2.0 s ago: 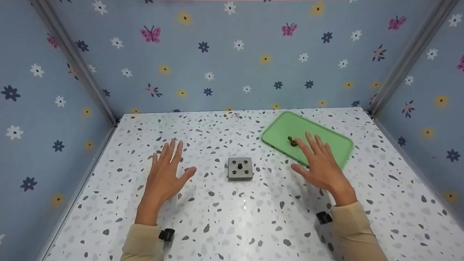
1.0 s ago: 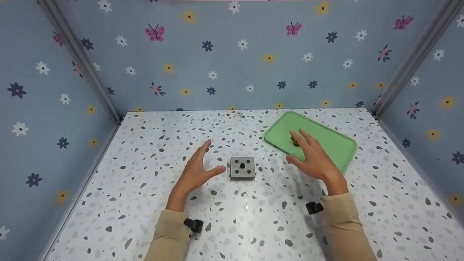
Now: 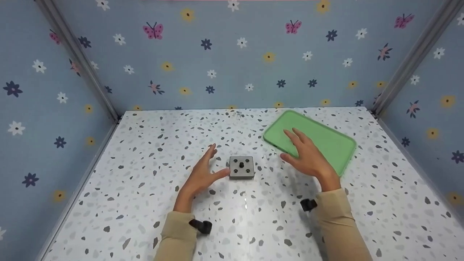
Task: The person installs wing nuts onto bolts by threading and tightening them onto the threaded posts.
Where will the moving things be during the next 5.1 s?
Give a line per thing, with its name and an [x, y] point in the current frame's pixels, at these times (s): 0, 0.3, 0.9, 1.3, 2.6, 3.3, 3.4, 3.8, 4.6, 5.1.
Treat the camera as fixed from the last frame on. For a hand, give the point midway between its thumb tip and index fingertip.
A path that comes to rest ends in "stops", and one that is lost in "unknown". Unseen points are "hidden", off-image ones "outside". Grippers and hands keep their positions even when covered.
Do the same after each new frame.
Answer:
left hand: [217, 153] [219, 153] [223, 156] [227, 160] [229, 162] stops

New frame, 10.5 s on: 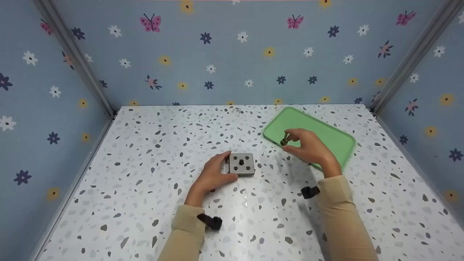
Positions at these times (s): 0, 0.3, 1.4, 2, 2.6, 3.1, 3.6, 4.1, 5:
dark metal wing nut: [285, 140] [275, 141] [256, 148] [253, 149] [250, 152] [246, 155] [243, 157] stops
right hand: [279, 136] [268, 137] [249, 144] [245, 146] [244, 148] [239, 151] [237, 153] stops

